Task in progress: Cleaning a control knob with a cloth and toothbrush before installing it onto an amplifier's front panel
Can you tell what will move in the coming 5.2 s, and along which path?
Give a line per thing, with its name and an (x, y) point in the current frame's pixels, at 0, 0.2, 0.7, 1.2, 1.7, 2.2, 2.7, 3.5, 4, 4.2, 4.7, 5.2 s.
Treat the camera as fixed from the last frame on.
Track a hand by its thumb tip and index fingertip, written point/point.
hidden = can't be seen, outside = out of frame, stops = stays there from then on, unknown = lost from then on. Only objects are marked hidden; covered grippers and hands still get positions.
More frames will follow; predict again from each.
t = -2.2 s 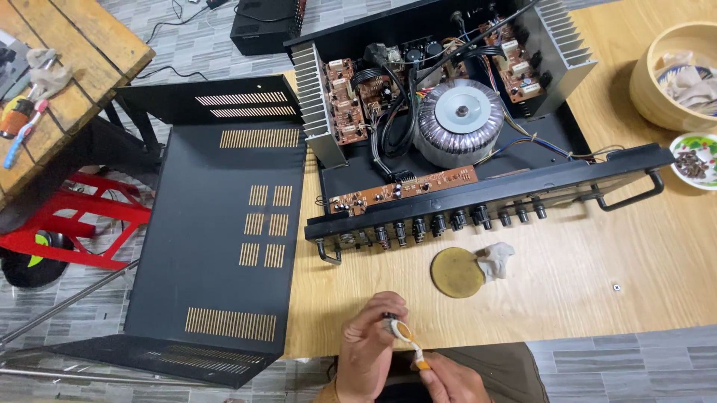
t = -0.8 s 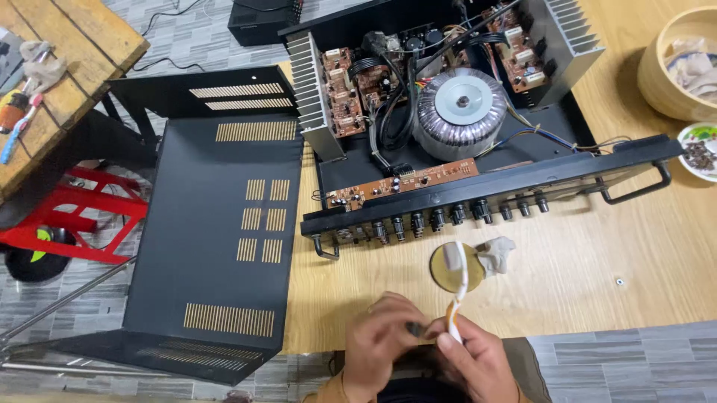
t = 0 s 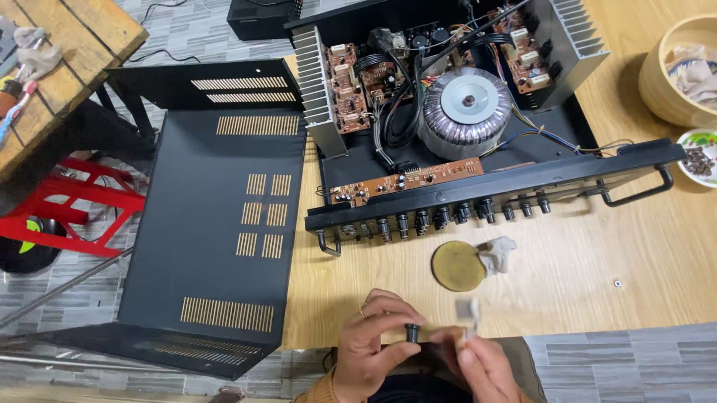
small black control knob: (412, 332) (419, 334) (402, 325) (384, 308) (399, 313) (416, 319) (376, 302) (369, 302) stops
white and orange toothbrush: (467, 336) (458, 352) (462, 350) (421, 348) (452, 298) (470, 339) (481, 322) (474, 231) (462, 246) (466, 269) (453, 274) (452, 233)
left hand: (420, 346)/(422, 323) (428, 344)/(427, 323) (407, 337)/(409, 314) (386, 319)/(401, 302) (426, 336)/(425, 318) (424, 327)/(424, 308) (380, 307)/(381, 290) (374, 306)/(369, 293) stops
right hand: (463, 352)/(432, 340) (460, 357)/(441, 341) (463, 358)/(444, 344) (426, 357)/(417, 355) (430, 336)/(421, 335) (472, 351)/(444, 344) (492, 336)/(485, 311) (488, 237)/(496, 230) (482, 255)/(478, 252) (479, 285)/(487, 269) (462, 291)/(466, 283) (486, 229)/(481, 234)

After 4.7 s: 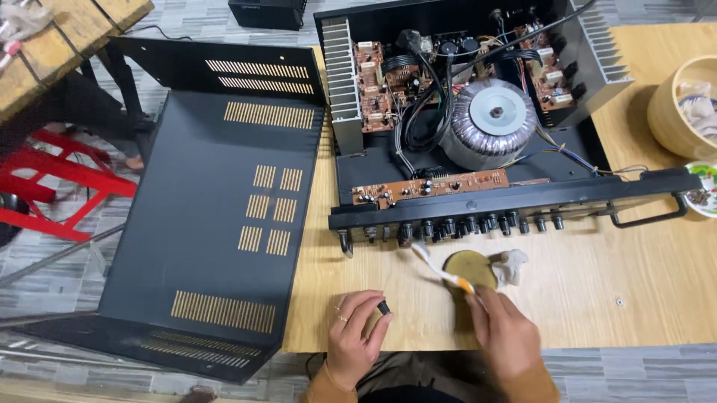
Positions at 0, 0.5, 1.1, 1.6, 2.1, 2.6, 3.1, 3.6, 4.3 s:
white and orange toothbrush: (463, 284) (481, 245) (483, 238) (482, 234) (480, 230) (488, 271) hidden hidden hidden
right hand: (471, 302)/(475, 294) (518, 243)/(511, 248) (531, 252)/(523, 264) (520, 254)/(519, 248) (526, 239)/(532, 249) (537, 270)/(505, 259) (435, 234)/(445, 259) (424, 223)/(449, 240) (436, 220)/(455, 256)

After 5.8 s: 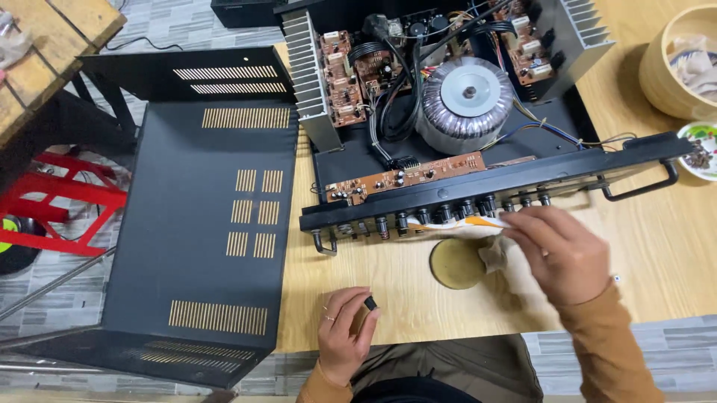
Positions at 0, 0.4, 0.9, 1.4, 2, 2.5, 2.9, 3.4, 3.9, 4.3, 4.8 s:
white and orange toothbrush: (476, 222) (465, 226) (476, 225) (472, 225) (465, 276) (450, 227) (465, 230) (460, 229) (462, 238) stops
right hand: (508, 228)/(506, 215) (497, 233)/(494, 231) (514, 233)/(505, 233) (508, 230)/(499, 227) (506, 286)/(487, 270) (483, 235)/(488, 226) (495, 242)/(511, 241) (492, 241)/(508, 238) (491, 256)/(511, 252) (493, 257)/(515, 251) (492, 249)/(515, 247)

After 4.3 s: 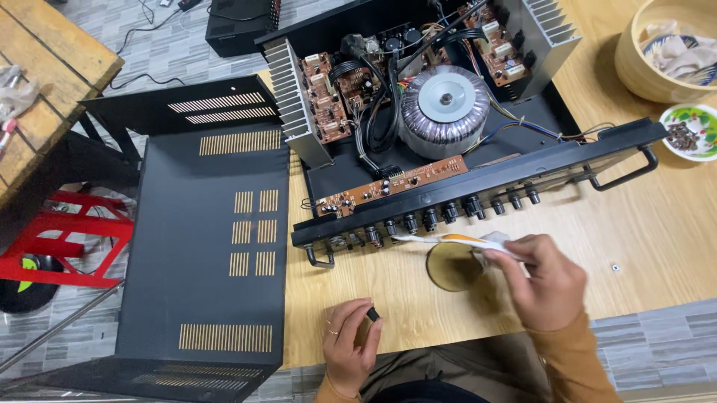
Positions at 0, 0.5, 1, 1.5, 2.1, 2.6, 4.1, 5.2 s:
small black control knob: (373, 315) (373, 314) (372, 314) (373, 313) (374, 313) (373, 312) (372, 313) (366, 328)
white and orange toothbrush: (462, 240) (460, 236) (460, 237) (458, 240) (530, 260) (465, 239) (595, 225) (595, 225)
small crumpled grey cloth: (492, 246) (492, 246) (492, 246) (492, 246) (492, 246) (492, 246) (473, 261) hidden
left hand: (379, 320)/(372, 306) (378, 319)/(373, 304) (379, 319)/(373, 306) (379, 320)/(372, 304) (379, 319)/(373, 305) (381, 319)/(372, 304) (378, 317)/(370, 305) (371, 333)/(366, 318)
right hand: (490, 256)/(511, 249) (488, 249)/(510, 245) (483, 251)/(508, 253) (479, 254)/(506, 257) (566, 284)/(596, 285) (474, 248)/(507, 258) (485, 265)/(479, 254) (396, 232)/(407, 224)

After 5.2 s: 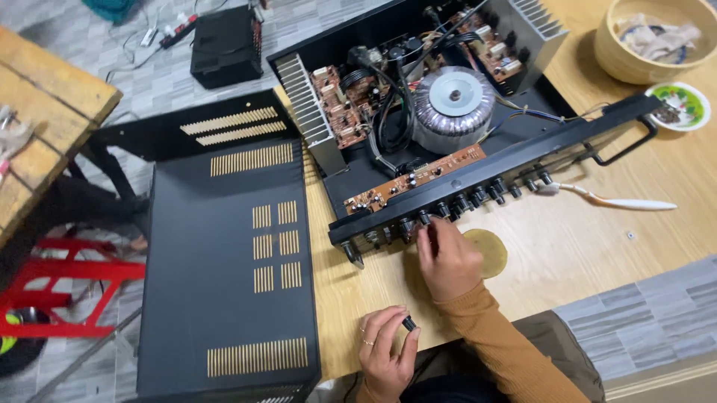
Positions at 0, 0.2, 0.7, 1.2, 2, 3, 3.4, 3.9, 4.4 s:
small black control knob: (409, 324) (411, 327) (411, 329) (412, 326) (411, 325) (427, 299) (455, 294) (453, 305) (455, 298)
small crumpled grey cloth: hidden hidden (432, 228) (425, 231) (413, 235) (530, 206) stops
left hand: (415, 328)/(407, 314) (417, 332)/(409, 317) (416, 333)/(409, 318) (418, 332)/(410, 317) (417, 330)/(409, 317) (434, 304)/(425, 289) (459, 295)/(454, 280) (447, 300)/(453, 288) (464, 302)/(450, 287)
right hand: (422, 228)/(431, 219) (422, 225)/(430, 221) (429, 225)/(429, 225) (426, 227)/(425, 224) (421, 228)/(429, 244) (553, 232)/(578, 216) (460, 302)/(448, 291) (454, 314)/(447, 298) (462, 300)/(456, 293)

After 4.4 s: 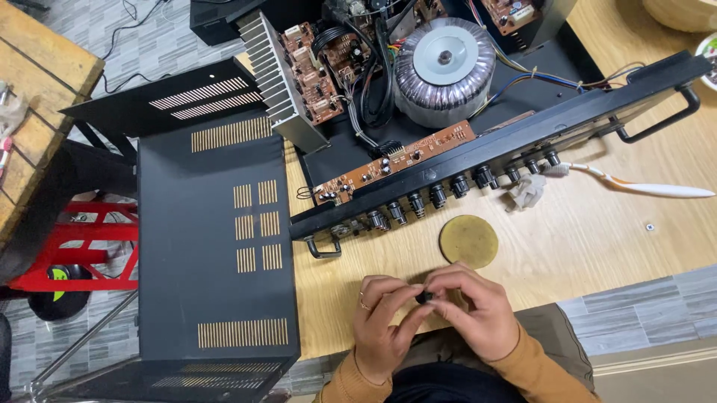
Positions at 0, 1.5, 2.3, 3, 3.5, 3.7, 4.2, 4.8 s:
small black control knob: (425, 298) (431, 310) (404, 210) stops
left hand: (431, 305)/(418, 287) (412, 343)/(409, 295) (347, 299)/(343, 283) (373, 210)/(354, 184) (369, 216)/(357, 186) (368, 219)/(357, 187) (360, 230)/(355, 189) (359, 226)/(353, 184)
right hand: (433, 300)/(429, 290) (435, 312)/(426, 306) (407, 225)/(411, 216) (404, 221)/(411, 216) (402, 215)/(408, 212) (401, 213)/(406, 213) (412, 227)/(414, 215) (405, 217)/(404, 225)

